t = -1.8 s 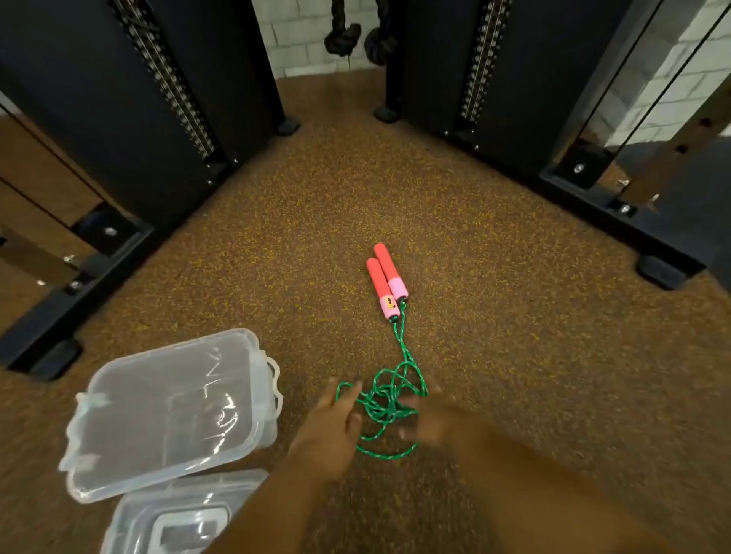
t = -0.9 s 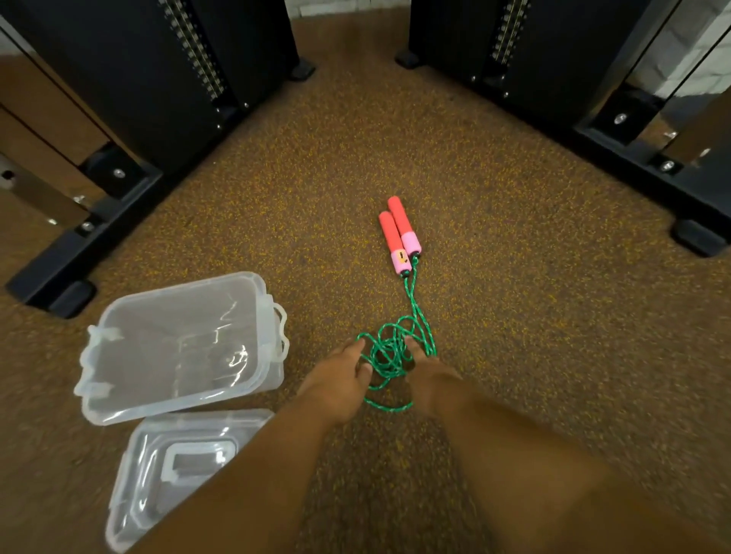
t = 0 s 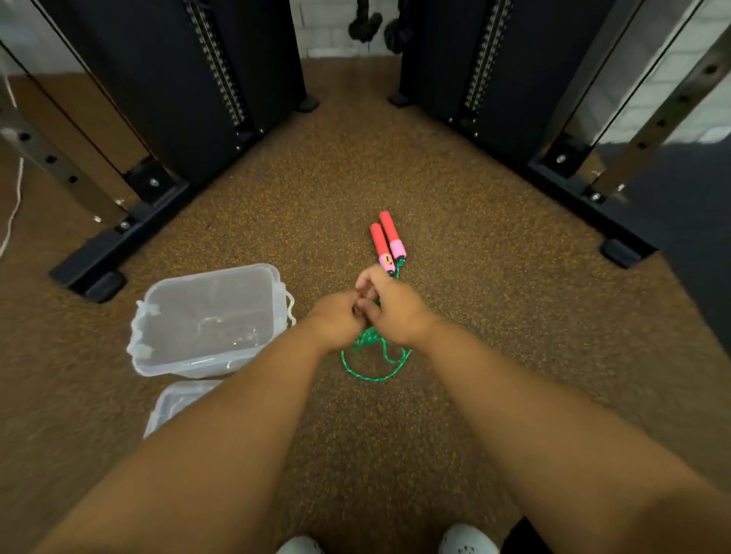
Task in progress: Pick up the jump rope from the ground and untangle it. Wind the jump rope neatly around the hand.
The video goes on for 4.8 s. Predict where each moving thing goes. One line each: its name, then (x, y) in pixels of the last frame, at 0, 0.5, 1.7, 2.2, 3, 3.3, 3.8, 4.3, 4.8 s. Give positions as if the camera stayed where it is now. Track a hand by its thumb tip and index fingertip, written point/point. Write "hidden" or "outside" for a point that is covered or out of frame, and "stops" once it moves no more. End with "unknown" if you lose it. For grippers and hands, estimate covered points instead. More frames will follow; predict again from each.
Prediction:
green jump rope with red and pink handles: (375, 335) (402, 219) (325, 177) (284, 278) (343, 301) (330, 361) (332, 393) (361, 454) (332, 525)
left hand: (365, 311)/(366, 305) (266, 17)/(292, 33) outside/(296, 27) (185, 15)/(237, 91) (362, 359)/(357, 352) (346, 298)/(336, 331) (345, 283)/(376, 321) (311, 216)/(439, 276) unknown
right hand: (361, 302)/(357, 291) (435, 279)/(431, 289) (350, 297)/(331, 310) (402, 223)/(395, 236) unknown

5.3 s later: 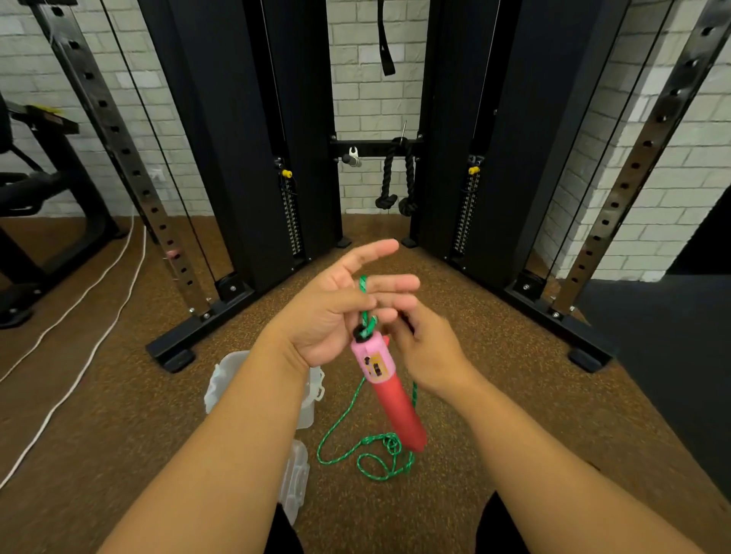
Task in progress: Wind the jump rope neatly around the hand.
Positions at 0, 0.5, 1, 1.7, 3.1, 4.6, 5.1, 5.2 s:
green jump rope with red and pink handles: (373, 360) (353, 364) (362, 369) (362, 356) (357, 349) (350, 345) (349, 358) (350, 361)
left hand: (383, 307)/(404, 254) (344, 261)/(373, 246) (363, 271)/(395, 255) (378, 313)/(374, 234) (348, 252)/(361, 225) (380, 281)/(355, 209) (350, 249)/(369, 235) (357, 256)/(379, 244)
right hand: (387, 320)/(373, 312) (374, 328)/(355, 315) (384, 295)/(376, 289) (380, 356)/(357, 321) (379, 341)/(374, 343) (374, 345)/(349, 327) (368, 330)/(362, 328) (368, 318)/(368, 319)

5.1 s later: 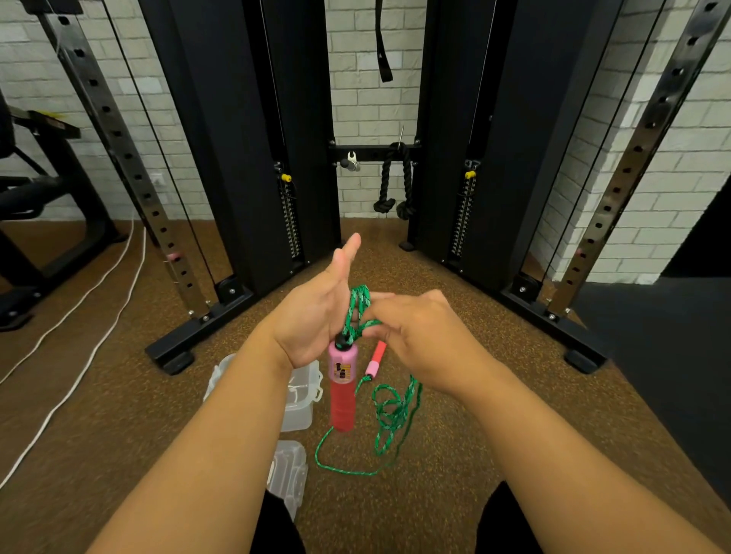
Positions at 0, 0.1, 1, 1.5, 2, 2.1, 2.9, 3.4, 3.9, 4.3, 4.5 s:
green jump rope with red and pink handles: (346, 354) (347, 357) (348, 330) (349, 350) (352, 352) (350, 350) (337, 324) (330, 315) (304, 316) (322, 333) (328, 331)
left hand: (347, 249)/(365, 235) (354, 255)/(376, 244) (366, 269)/(347, 198) (365, 262)/(381, 233) (389, 302)/(396, 241) (383, 293)/(391, 234) (357, 256)/(376, 203) (334, 231)/(360, 170) (324, 257)/(351, 205) (361, 282)/(382, 273) (377, 284)/(392, 275)
right hand: (364, 327)/(359, 325) (365, 315)/(364, 316) (375, 341)/(352, 314) (364, 309)/(371, 309) (392, 288)/(382, 290) (395, 298)/(381, 297) (352, 349)/(347, 308) (340, 352)/(331, 322) (403, 330)/(392, 335) (404, 283)/(396, 282) (391, 262)/(389, 262)

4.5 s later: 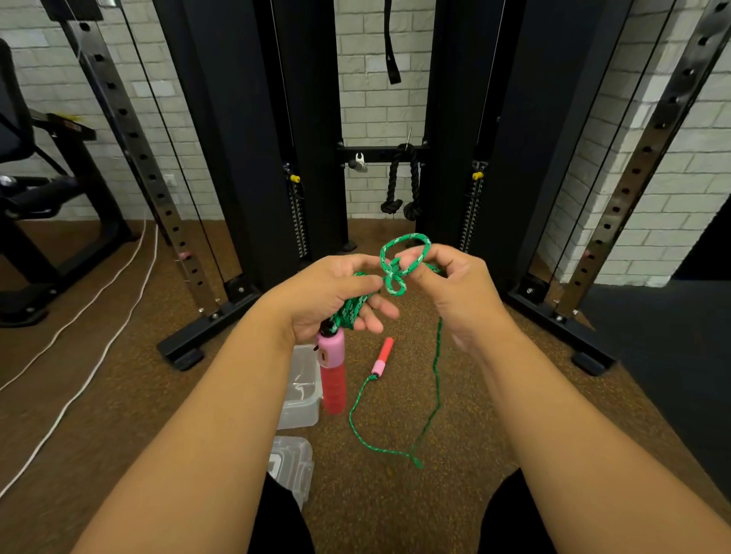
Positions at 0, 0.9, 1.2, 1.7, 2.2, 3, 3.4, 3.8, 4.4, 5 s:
green jump rope with red and pink handles: (337, 326) (299, 308) (317, 311) (333, 318) (339, 293) (348, 321) (349, 308) (340, 318) (352, 307) (350, 311)
left hand: (385, 280)/(399, 271) (327, 262)/(329, 270) (352, 270)/(357, 276) (374, 259)/(387, 258) (314, 202)/(328, 180) (343, 228)/(371, 218) (332, 228)/(347, 208) (334, 240)/(349, 221) (326, 223)/(360, 206) (336, 235)/(356, 215)
right hand: (398, 259)/(396, 258) (540, 231)/(537, 226) (467, 290)/(458, 254) (386, 262)/(380, 276) (360, 323)/(361, 323) (387, 270)/(372, 267) (367, 320)/(366, 328) (353, 301)/(360, 306) (384, 295)/(365, 291) (371, 310)/(357, 304)

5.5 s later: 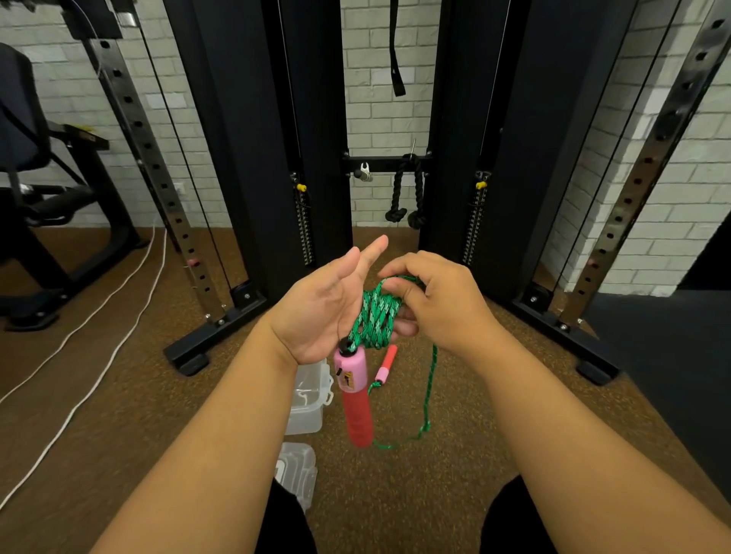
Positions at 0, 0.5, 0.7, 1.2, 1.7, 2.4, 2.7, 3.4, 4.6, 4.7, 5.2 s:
green jump rope with red and pink handles: (364, 334) (366, 317) (362, 303) (363, 334) (372, 333) (361, 325) (354, 323) (351, 308) (350, 313) (349, 312) (349, 305)
left hand: (362, 252)/(395, 241) (354, 235)/(395, 222) (349, 229)/(370, 207) (367, 266)/(378, 241) (373, 258)/(391, 233) (364, 256)/(373, 225) (358, 255)/(370, 227) (339, 232)/(367, 200) (347, 240)/(353, 200) (348, 236)/(355, 197) (380, 288)/(367, 184)
right hand: (386, 280)/(377, 275) (401, 306)/(373, 298) (383, 324)/(369, 325) (363, 311)/(375, 308) (393, 284)/(374, 285) (366, 359)/(370, 362) (361, 306)/(376, 303) (382, 269)/(362, 264) (365, 293)/(372, 285) (367, 285)/(371, 282) (385, 252)/(361, 249)

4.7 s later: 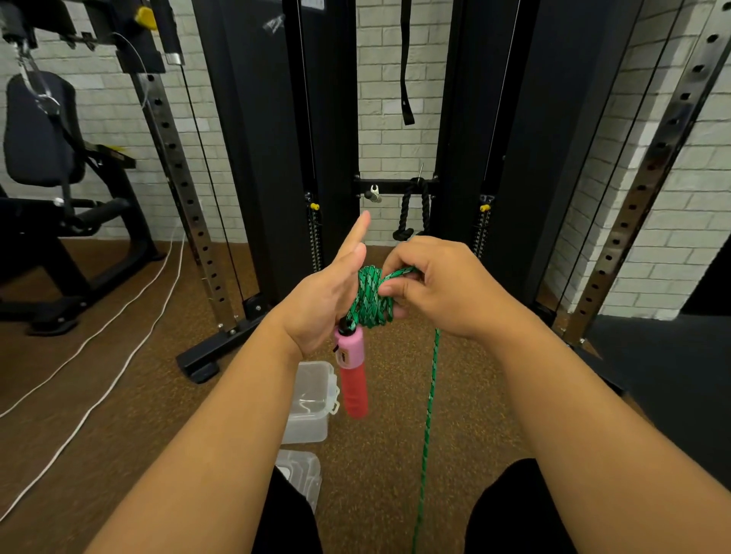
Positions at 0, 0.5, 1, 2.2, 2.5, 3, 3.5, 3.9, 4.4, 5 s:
green jump rope with red and pink handles: (364, 308) (364, 303) (357, 268) (377, 293) (374, 282) (365, 291) (379, 302) (375, 276) (353, 270) (367, 304)
left hand: (366, 243)/(372, 211) (393, 287)/(383, 201) (358, 234)/(331, 177) (359, 223)/(386, 199) (349, 217)/(362, 183) (366, 236)/(362, 203) (376, 233)/(389, 203) (347, 207)/(368, 179) (338, 212)/(325, 171) (386, 245)/(389, 208)
right hand: (381, 285)/(384, 283) (396, 259)/(375, 256) (380, 321)/(358, 294) (414, 271)/(390, 262) (384, 310)/(374, 310) (373, 299)/(378, 308) (400, 241)/(396, 251) (394, 296)/(382, 308) (364, 310)/(362, 307) (386, 266)/(371, 270)

